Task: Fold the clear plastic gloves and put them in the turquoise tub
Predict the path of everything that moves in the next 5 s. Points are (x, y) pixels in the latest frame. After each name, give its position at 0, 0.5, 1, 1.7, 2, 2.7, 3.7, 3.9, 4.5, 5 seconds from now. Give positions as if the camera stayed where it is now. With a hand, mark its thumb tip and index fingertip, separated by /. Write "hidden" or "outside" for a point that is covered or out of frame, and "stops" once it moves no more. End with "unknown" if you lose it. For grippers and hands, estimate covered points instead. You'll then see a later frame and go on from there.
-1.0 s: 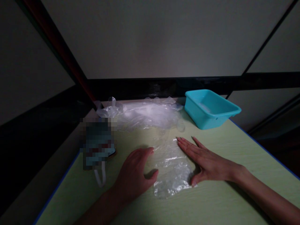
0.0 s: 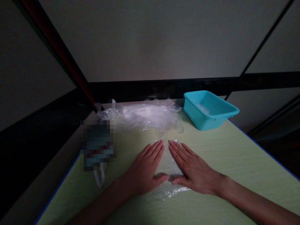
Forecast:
clear plastic glove: (169, 169) (169, 169) (169, 169) (169, 169) (169, 169) (168, 167) (168, 167) (168, 167) (167, 152) (166, 150)
left hand: (167, 177)/(167, 148) (146, 155)/(153, 152) (147, 155)/(152, 160) (147, 156)/(152, 160) (148, 155)/(152, 160) (147, 156)/(152, 160) (144, 154)/(148, 158) (145, 155)/(149, 160) (144, 152)/(146, 152) (144, 150)/(142, 148)

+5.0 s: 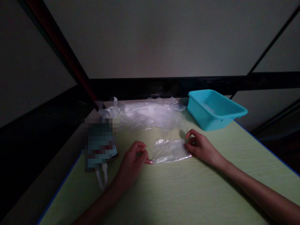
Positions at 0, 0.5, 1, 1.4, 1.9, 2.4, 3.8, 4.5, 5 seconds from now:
clear plastic glove: (171, 151) (169, 151) (168, 152) (178, 156) (173, 152) (169, 151) (167, 155) stops
left hand: (148, 151)/(146, 149) (148, 151)/(146, 150) (145, 152)/(144, 150) (180, 166)/(178, 144) (179, 166)/(169, 143) (164, 165)/(160, 141) (181, 204)/(191, 173) (180, 203)/(188, 169) (181, 204)/(189, 171)
right hand: (185, 145)/(186, 140) (176, 170)/(173, 143) (176, 170)/(173, 143) (177, 167)/(173, 143) (177, 168)/(173, 144) (182, 158)/(176, 139) (194, 161)/(189, 169) (195, 162)/(192, 172) (196, 162)/(188, 171)

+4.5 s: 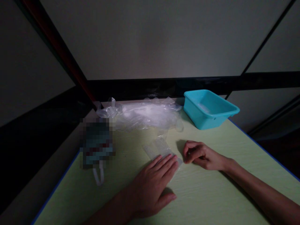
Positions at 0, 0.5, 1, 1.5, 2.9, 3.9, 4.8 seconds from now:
left hand: (173, 198)/(182, 166) (174, 199)/(183, 168) (174, 201)/(182, 167) (173, 199)/(182, 167) (154, 164)/(158, 145) (164, 177)/(170, 171) (160, 159)/(162, 160)
right hand: (189, 159)/(186, 169) (190, 159)/(182, 168) (189, 163)/(185, 169) (191, 162)/(185, 169) (189, 161)/(181, 168) (181, 165)/(184, 169) (173, 143)/(175, 146)

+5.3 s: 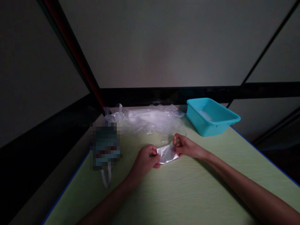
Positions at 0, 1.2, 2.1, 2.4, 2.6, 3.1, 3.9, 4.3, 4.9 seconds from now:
clear plastic glove: (167, 154) (168, 152) (168, 153) (168, 154) (168, 154) (168, 154) (167, 153) (172, 158) (176, 164)
left hand: (162, 156)/(159, 154) (161, 159)/(155, 151) (171, 179)/(170, 152) (172, 181)/(170, 153) (173, 181)/(170, 153) (172, 182)/(169, 154) (162, 168)/(164, 150) (165, 163)/(165, 167) (172, 168)/(171, 169)
right hand: (172, 150)/(175, 144) (173, 145)/(177, 140) (176, 167)/(167, 148) (175, 167)/(166, 149) (175, 168)/(166, 150) unknown

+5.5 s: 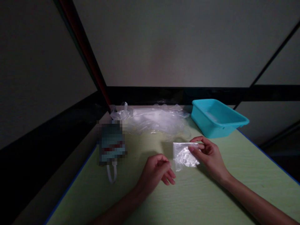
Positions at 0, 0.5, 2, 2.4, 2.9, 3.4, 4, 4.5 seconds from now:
clear plastic glove: (186, 156) (184, 173) (189, 160) (175, 167) (174, 165) (183, 158) (234, 129) (259, 120)
left hand: (173, 162)/(169, 166) (174, 164)/(172, 165) (170, 154)/(184, 167) (169, 158)/(176, 156) (168, 155)/(175, 155) (176, 159)/(183, 165) (201, 114)/(201, 115) (201, 109)/(202, 110)
right hand: (189, 148)/(191, 145) (183, 160)/(181, 148) (192, 162)/(194, 139) (191, 166)/(181, 152) (190, 164)/(177, 143) (188, 156)/(180, 145) (240, 125)/(233, 116) (266, 114)/(256, 106)

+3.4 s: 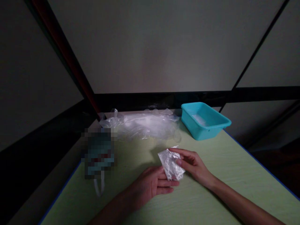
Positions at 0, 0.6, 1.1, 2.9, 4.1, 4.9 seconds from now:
clear plastic glove: (172, 164) (211, 136) (228, 128) (167, 161) (199, 120) (199, 120)
turquoise plastic tub: (204, 121) (204, 121) (201, 119) hidden (191, 138) (198, 133)
left hand: (166, 165)/(172, 171) (189, 118)/(190, 119) (189, 114)/(190, 114) unknown
right hand: (176, 162)/(169, 151) (221, 128)/(215, 121) (242, 118)/(234, 110) (178, 167)/(173, 176) (201, 136)/(197, 140) (200, 130)/(201, 136)

